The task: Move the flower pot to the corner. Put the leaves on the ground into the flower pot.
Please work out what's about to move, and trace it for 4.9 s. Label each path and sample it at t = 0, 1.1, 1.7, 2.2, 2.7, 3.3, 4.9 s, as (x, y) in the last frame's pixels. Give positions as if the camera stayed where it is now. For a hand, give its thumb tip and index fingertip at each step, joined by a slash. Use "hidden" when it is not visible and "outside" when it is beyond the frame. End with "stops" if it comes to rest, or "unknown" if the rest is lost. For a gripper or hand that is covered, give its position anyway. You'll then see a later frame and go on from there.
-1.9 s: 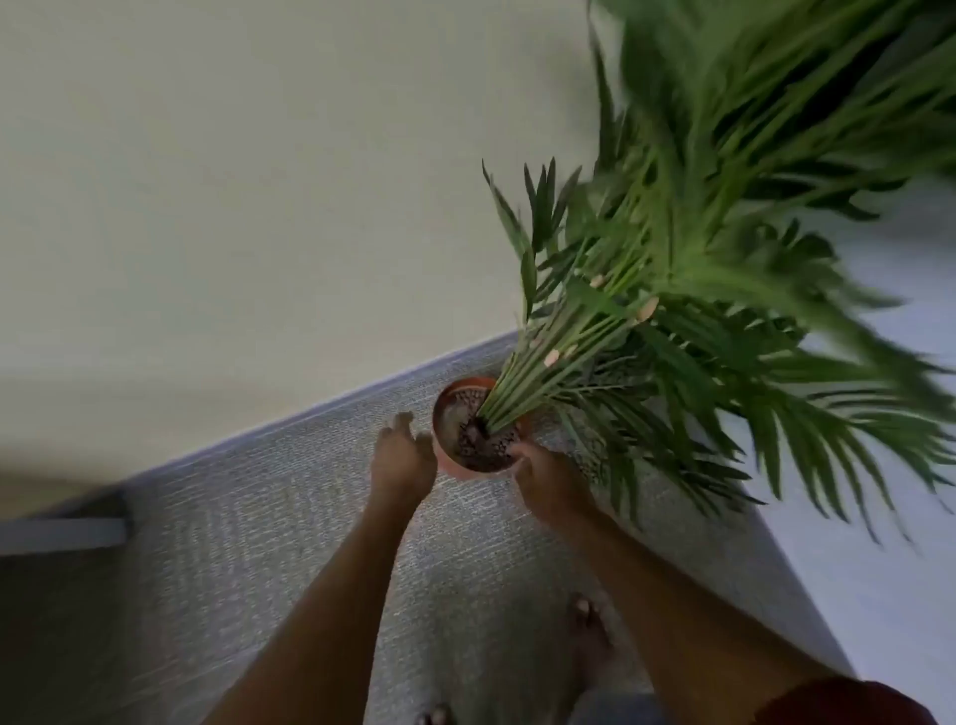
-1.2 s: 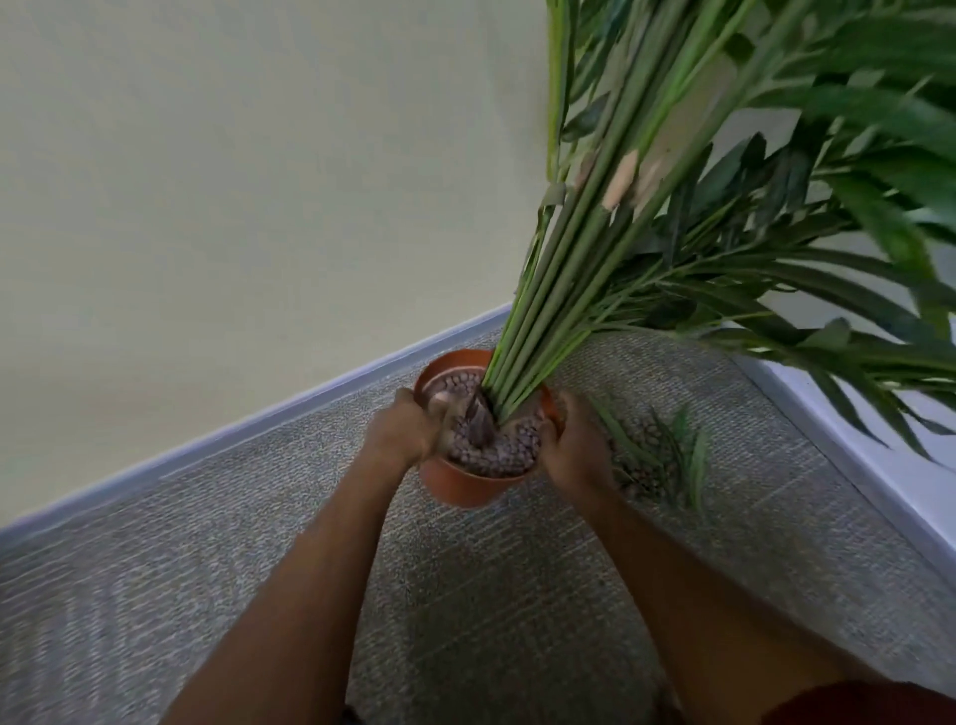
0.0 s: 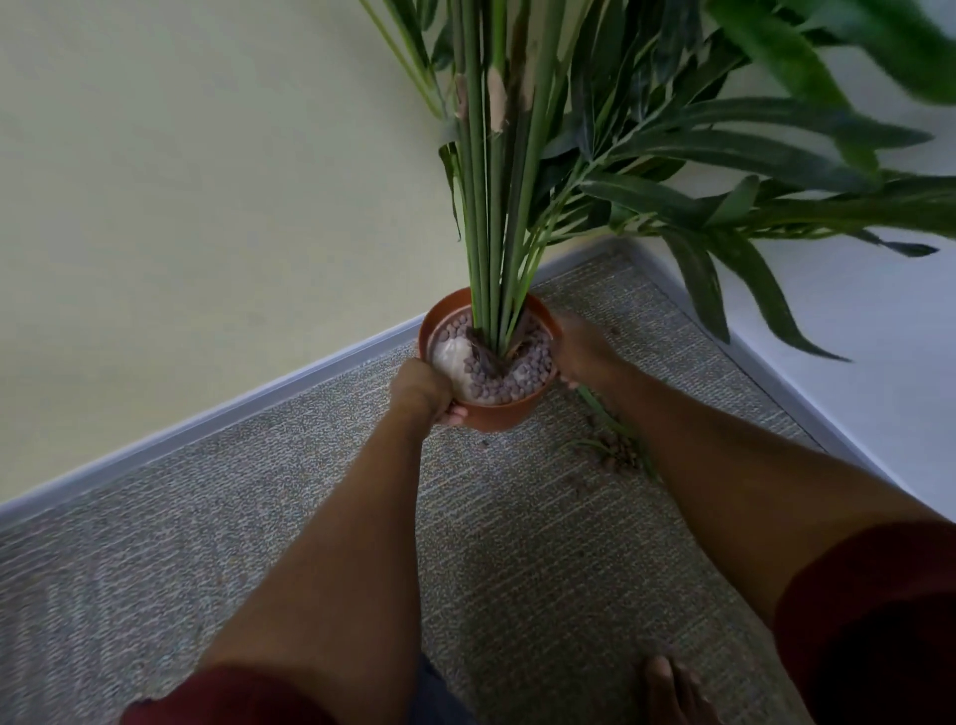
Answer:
long light green leaf: (597, 407) (597, 407) (597, 407) (597, 407) (616, 408) (636, 409) (489, 391)
left hand: (437, 382)/(447, 388) (493, 477)/(488, 455) (490, 443)/(489, 440) (564, 477)/(556, 473) (563, 453)/(567, 435) (571, 443)/(572, 440) (604, 421)/(605, 419)
right hand: (548, 329)/(542, 338) (654, 432)/(655, 441) (644, 444)/(635, 437) (631, 448)/(628, 425) (636, 446)/(637, 442) (647, 443)/(651, 445) (686, 442)/(692, 453)

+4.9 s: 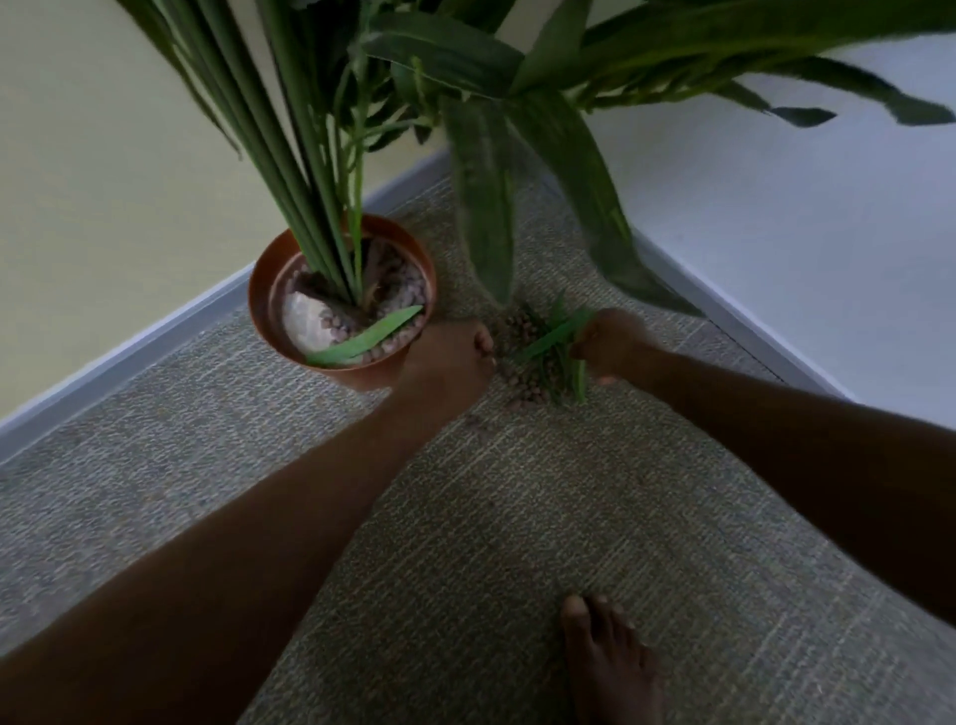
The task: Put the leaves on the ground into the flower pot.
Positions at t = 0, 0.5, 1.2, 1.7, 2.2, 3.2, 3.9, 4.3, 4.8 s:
narrow bright green leaf: (550, 338) (543, 337) (531, 335) (456, 344) (325, 335) (323, 347) stops
light green leaf with split tip: (580, 374) (583, 361) (589, 341) (528, 319) (358, 323) (352, 344) stops
small bunch of green leaves: (563, 354) (563, 354) (563, 354) (563, 354) (563, 354) (563, 354) (522, 346) (532, 343) (522, 334)

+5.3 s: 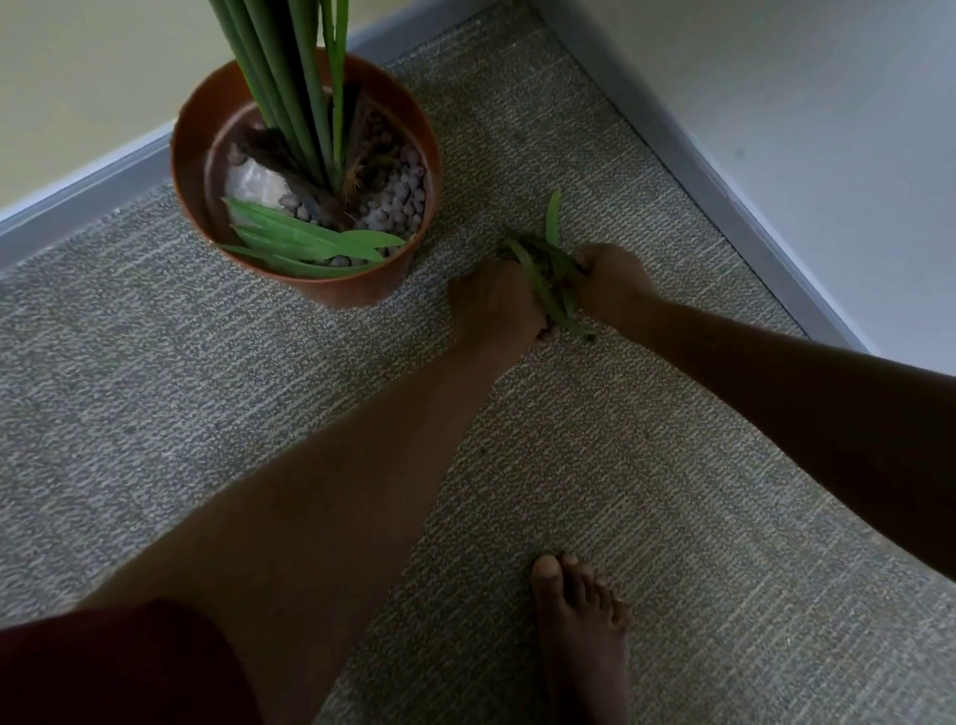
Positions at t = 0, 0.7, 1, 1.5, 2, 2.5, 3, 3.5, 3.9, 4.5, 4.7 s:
small bunch of green leaves: (545, 269) (549, 262) (480, 269) (300, 227) (297, 233) (239, 223) stops
glossy deep green leaf: hidden hidden hidden hidden (554, 301) (560, 304) (516, 286) (375, 232) (319, 243) (364, 238) (308, 243)
left hand: (541, 292)/(525, 304) (548, 231)/(546, 287) (453, 247)/(454, 262) (238, 231)/(253, 252) (327, 266)/(304, 288) (452, 309)/(424, 315) (476, 293)/(476, 243) (348, 228)/(346, 230) (263, 229)/(279, 224) (302, 201)/(277, 208) (437, 330)/(414, 338)
right hand: (572, 267)/(579, 287) (564, 256)/(570, 268) (520, 282)/(528, 283) (369, 231)/(376, 195) (560, 235)/(562, 220) (556, 318)/(557, 308) (553, 302)/(549, 306) (412, 228)/(423, 220) (346, 277)/(365, 255) (461, 185)/(473, 205) (505, 200)/(514, 219)

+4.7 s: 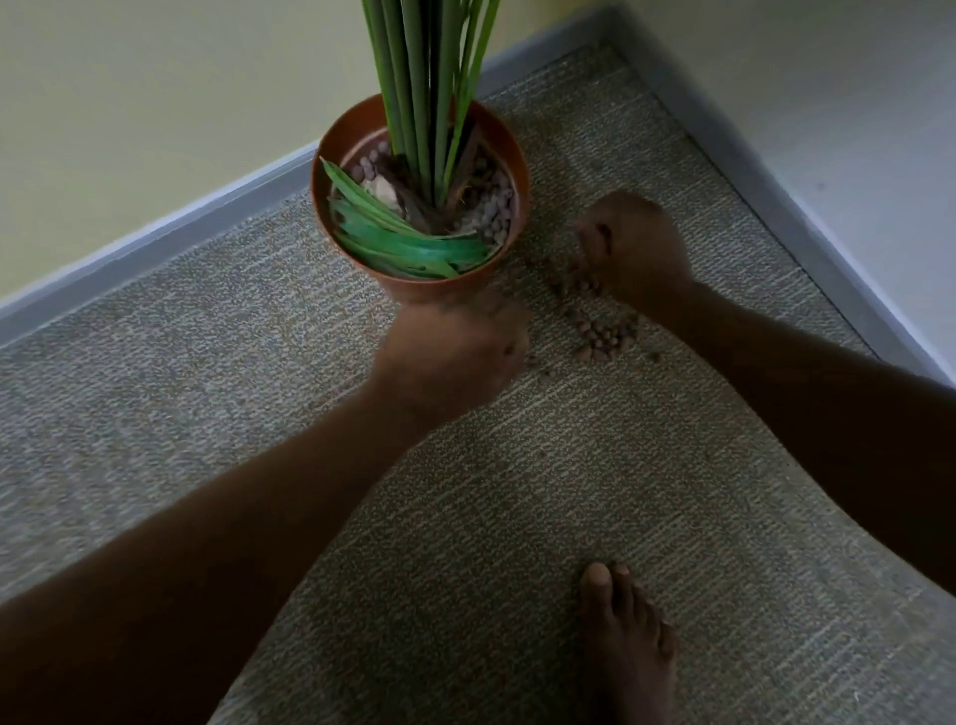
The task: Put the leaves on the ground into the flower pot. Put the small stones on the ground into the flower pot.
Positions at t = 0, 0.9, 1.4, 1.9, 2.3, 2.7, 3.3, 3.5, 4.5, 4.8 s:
bunch of small brown stones: (597, 320) (597, 320) (588, 323) (593, 325) (606, 323) (602, 231) (490, 193) (505, 204) (600, 335) (597, 338)
left hand: (517, 333)/(496, 339) (544, 373)/(559, 352) (543, 372)/(562, 352) (531, 370)/(529, 352) (518, 355)/(520, 345) (519, 283)/(534, 281) (481, 260)/(468, 199) (492, 253)/(496, 226) (542, 383)/(539, 347) (548, 363)/(553, 323)
right hand: (583, 222)/(589, 240) (593, 208)/(587, 211) (607, 303)/(588, 279) (615, 331)/(596, 320) (611, 315)/(600, 302) (565, 252)/(556, 241) (503, 205)/(492, 175) (538, 202)/(525, 182) (636, 373)/(646, 317) (601, 375)/(600, 319)

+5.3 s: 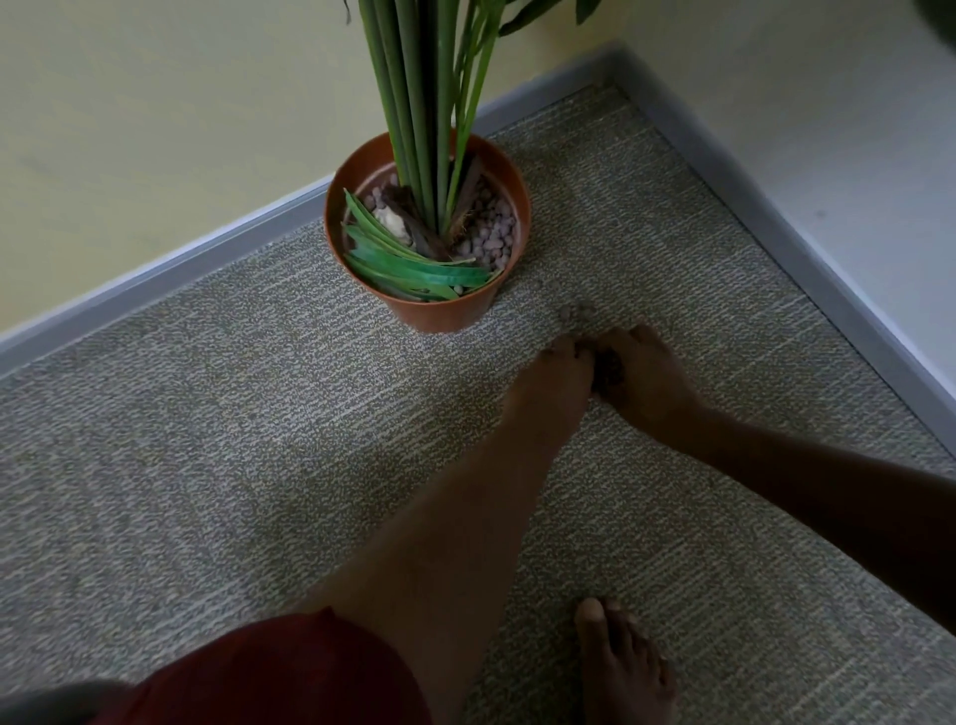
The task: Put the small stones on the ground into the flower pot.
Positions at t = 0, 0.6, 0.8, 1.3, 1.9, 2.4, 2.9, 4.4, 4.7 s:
bunch of small brown stones: (603, 369) (597, 373) (596, 371) (584, 354) (468, 262) (476, 243) (588, 347) (589, 371) (590, 369)
left hand: (576, 376)/(581, 351) (572, 369)/(574, 363) (572, 373)/(574, 369) (575, 362)/(562, 351) (456, 288)/(457, 275) (457, 283)/(451, 238) (537, 392)/(551, 374) (563, 366)/(562, 349) (567, 397)/(556, 364)
right hand: (592, 387)/(595, 352) (590, 382)/(584, 361) (592, 381)/(589, 367) (591, 363)/(585, 358) (476, 262)/(473, 248) (511, 227)/(503, 218) (626, 313)/(616, 295) (593, 383)/(590, 381) (598, 374)/(595, 370)

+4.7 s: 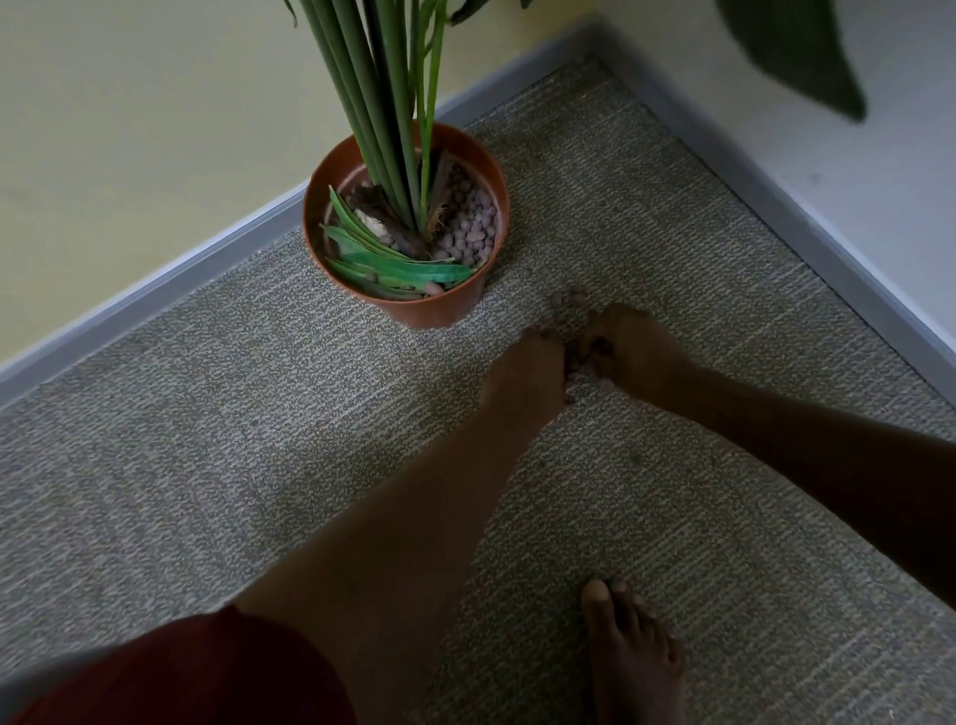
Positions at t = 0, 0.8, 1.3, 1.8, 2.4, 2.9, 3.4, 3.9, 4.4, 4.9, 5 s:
bunch of small brown stones: (584, 354) (505, 245) (447, 234) (469, 223) stops
few small brown pebbles: hidden (574, 376) (574, 376) (574, 376) (574, 376) (578, 379) (582, 384) (558, 396) (549, 399) (548, 330) (529, 297)
left hand: (562, 384)/(549, 352) (503, 300)/(506, 289) (430, 285)/(424, 249) (482, 294)/(499, 275) (544, 377)/(570, 330) (605, 384)/(603, 370) (546, 392)/(554, 384) (540, 387)/(543, 379) (522, 390)/(526, 381) (514, 342)/(509, 345) (514, 318)/(509, 322)
right hand: (592, 359)/(589, 355) (489, 217)/(493, 208) (452, 204)/(453, 208) (541, 200)/(514, 213) (656, 439)/(661, 434) (677, 472)/(667, 460) (621, 392)/(610, 383) (560, 418)/(559, 400) (567, 417)/(561, 417) (551, 342)/(551, 334) (528, 307)/(532, 297)

